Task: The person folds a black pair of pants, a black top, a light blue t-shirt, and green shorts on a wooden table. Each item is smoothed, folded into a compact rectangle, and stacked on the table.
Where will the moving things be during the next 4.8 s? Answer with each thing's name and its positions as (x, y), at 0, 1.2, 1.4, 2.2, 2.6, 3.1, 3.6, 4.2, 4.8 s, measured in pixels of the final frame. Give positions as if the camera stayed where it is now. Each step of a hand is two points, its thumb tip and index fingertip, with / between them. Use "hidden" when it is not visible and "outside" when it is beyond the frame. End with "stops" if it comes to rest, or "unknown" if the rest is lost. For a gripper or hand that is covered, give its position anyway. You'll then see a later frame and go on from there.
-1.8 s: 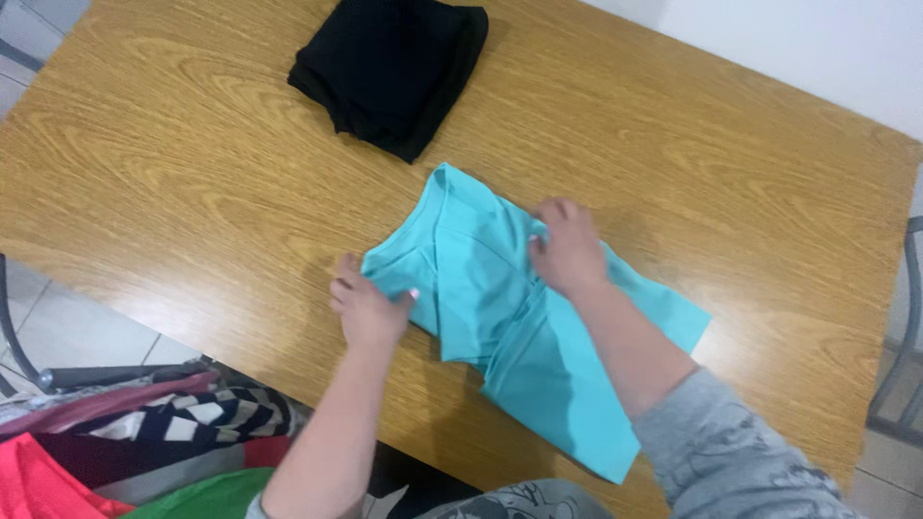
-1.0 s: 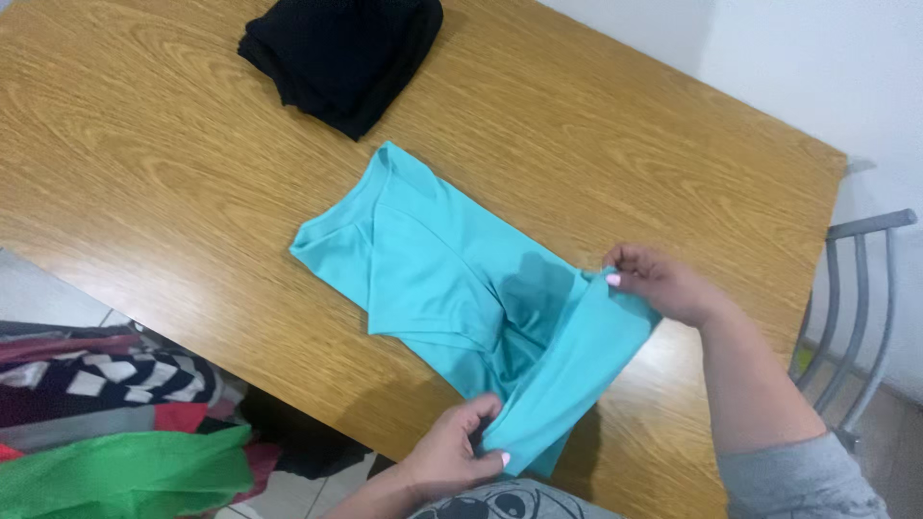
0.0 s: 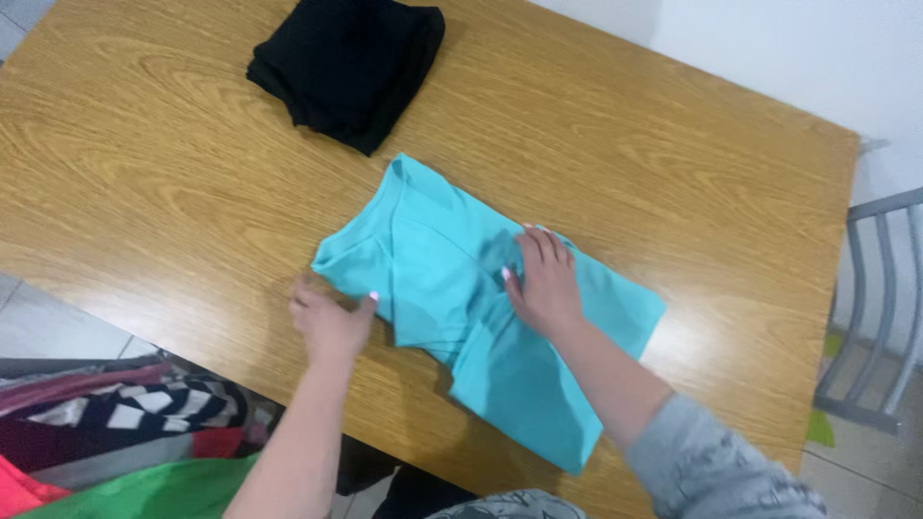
light blue t-shirt: (487, 310) (589, 352) (613, 362) (653, 354) (633, 352) (631, 356) (542, 355) (275, 224) (266, 207)
left hand: (373, 295)/(297, 273) (611, 489)/(615, 430) (542, 366)/(535, 316) (553, 360)/(536, 341) (543, 349)/(526, 337) (545, 341)/(517, 316) (474, 337)/(474, 327) (252, 278)/(220, 283) (312, 274)/(263, 238)
right hand: (508, 274)/(520, 236) (686, 315)/(666, 305) (669, 343)/(704, 316) (709, 375)/(722, 373) (690, 388)/(705, 386) (695, 384)/(722, 390) (619, 334)/(619, 335) (329, 173)/(340, 147) (304, 223)/(309, 168)

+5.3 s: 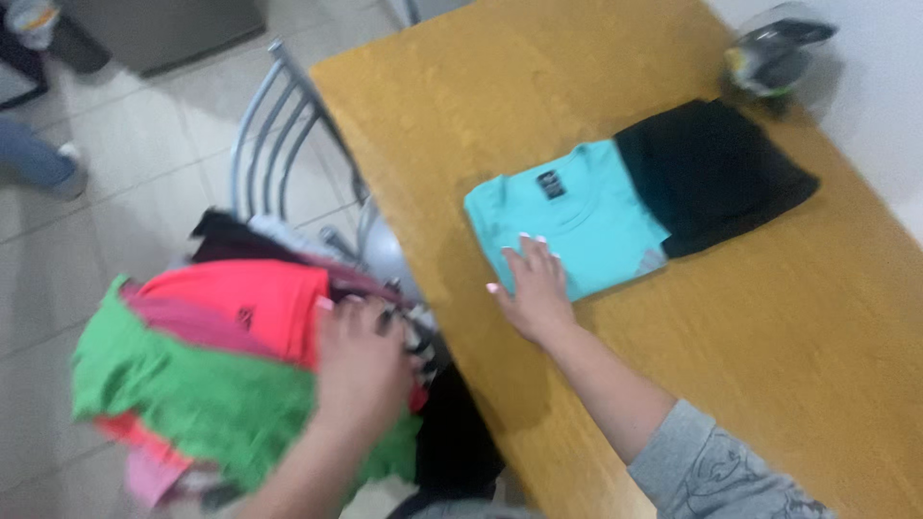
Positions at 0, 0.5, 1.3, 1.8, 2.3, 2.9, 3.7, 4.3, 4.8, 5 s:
green pants: (209, 401) (256, 460) (360, 413) outside outside outside outside outside outside outside
left hand: (412, 366)/(396, 323) (211, 456)/(232, 432) outside/(238, 447) (657, 462)/(698, 458) outside outside/(799, 518) outside outside outside (907, 447)/outside
right hand: (495, 288)/(510, 249) (339, 478)/(327, 411) (588, 510)/(548, 441) outside outside outside outside outside outside outside

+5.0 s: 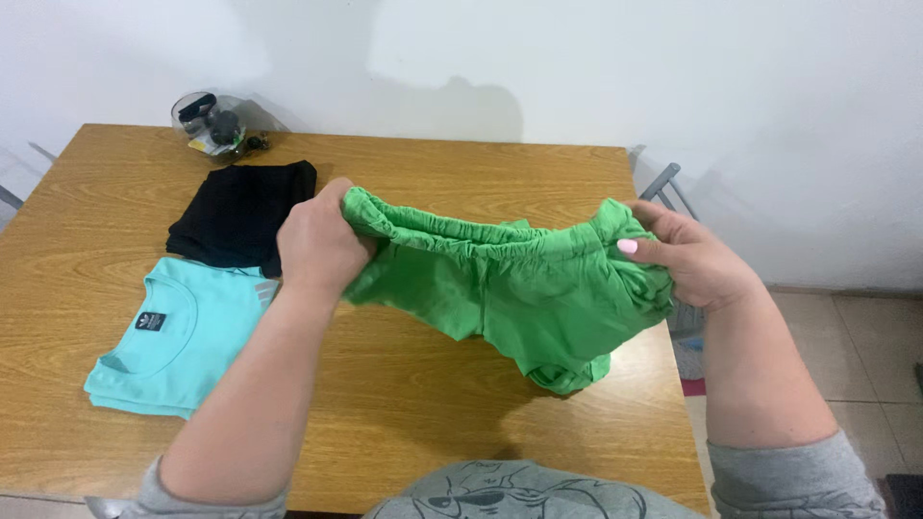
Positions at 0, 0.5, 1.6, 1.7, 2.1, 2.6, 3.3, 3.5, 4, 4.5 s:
green pants: (519, 288) (510, 309) (510, 322) (522, 305) (550, 287) (536, 287) (481, 283) (478, 285) (504, 286) (513, 247)
left hand: (362, 235)/(357, 214) (458, 300)/(421, 208) (538, 272)/(515, 234) (523, 315)/(508, 249) (483, 270)/(475, 257) (536, 262)/(529, 256) (443, 212)/(444, 202) (390, 216)/(388, 212) (466, 196)/(489, 201) (470, 270)/(478, 264)
right hand: (623, 248)/(607, 217) (565, 268)/(550, 256) (500, 277)/(504, 226) (530, 251)/(528, 228) (620, 206)/(633, 189) (486, 357)/(481, 313) (528, 299)/(530, 259) (563, 287)/(560, 266) (486, 212)/(516, 188) (551, 181)/(544, 158)

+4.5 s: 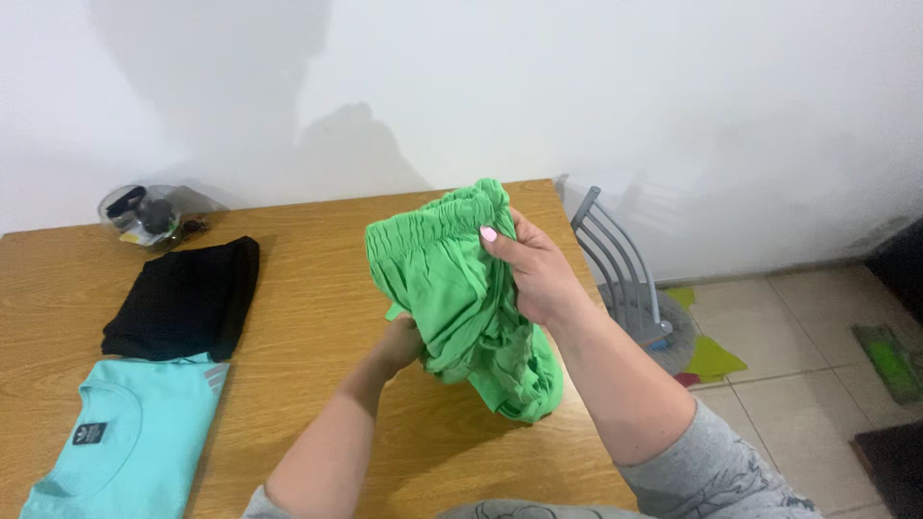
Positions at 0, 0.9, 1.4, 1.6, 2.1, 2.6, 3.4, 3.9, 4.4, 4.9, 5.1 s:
green pants: (469, 296) (530, 196) (522, 139) (527, 134) (508, 169) (548, 154) (511, 150) (545, 178) (576, 191) (538, 222) (505, 209)
left hand: (435, 323)/(441, 315) (525, 223)/(555, 225) (413, 163)/(420, 183) (380, 145)/(373, 169) (363, 147)/(367, 146) (446, 207)/(495, 227) (370, 92)/(377, 103) (415, 242)/(430, 225) (514, 357)/(489, 330) (402, 266)/(413, 277) (312, 210)/(327, 207)
right hand: (488, 232)/(477, 212) (591, 42)/(574, 22) outside outside outside outside outside outside outside outside outside

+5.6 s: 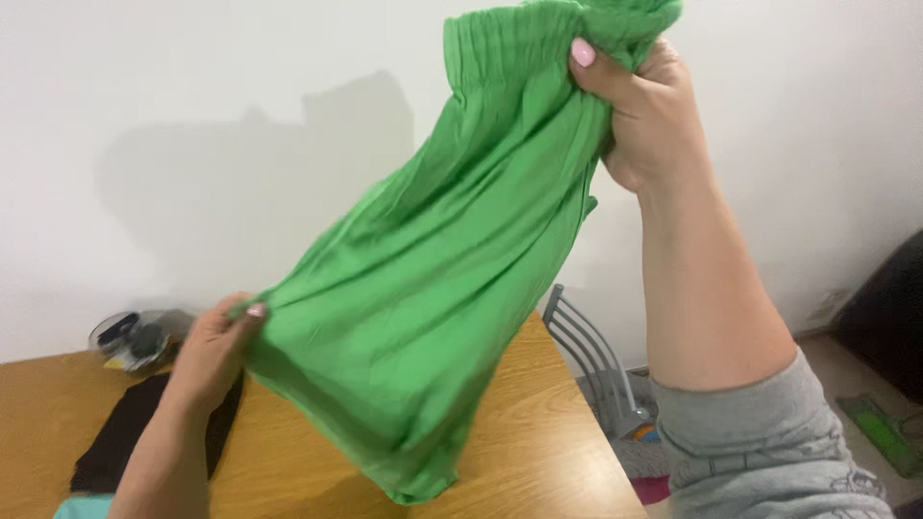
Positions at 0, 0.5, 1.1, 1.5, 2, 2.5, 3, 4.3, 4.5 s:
green pants: (440, 267) (284, 158) (430, 444) (400, 374) (406, 355) (416, 452) (448, 467) (428, 452) (379, 487)
left hand: (255, 306)/(266, 321) outside/(16, 124) outside (289, 406)/(297, 391) (223, 456)/(226, 413) outside outside (256, 428)/(254, 427) (175, 475)/(153, 474)

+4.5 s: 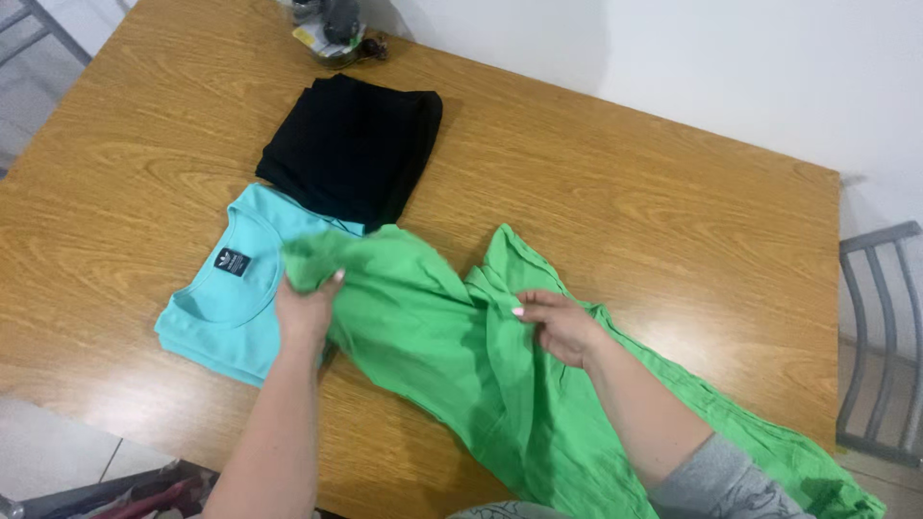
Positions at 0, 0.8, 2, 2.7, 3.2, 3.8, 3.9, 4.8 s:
green pants: (555, 396) (563, 386) (569, 382) (567, 393) (567, 386) (542, 376) (549, 371) (548, 383)
left hand: (344, 269)/(319, 251) (405, 265)/(388, 231) (368, 300)/(334, 231) (339, 270)/(317, 234) (344, 293)/(297, 262) (292, 282)/(245, 271) (299, 278)/(259, 265) (282, 221)/(310, 225)
right hand: (515, 314)/(511, 302) (648, 266)/(609, 263) (522, 449)/(518, 425) (556, 449)/(549, 444) (615, 414)/(624, 392) (714, 441)/(747, 413) (739, 459)/(787, 435) (508, 467)/(491, 440)

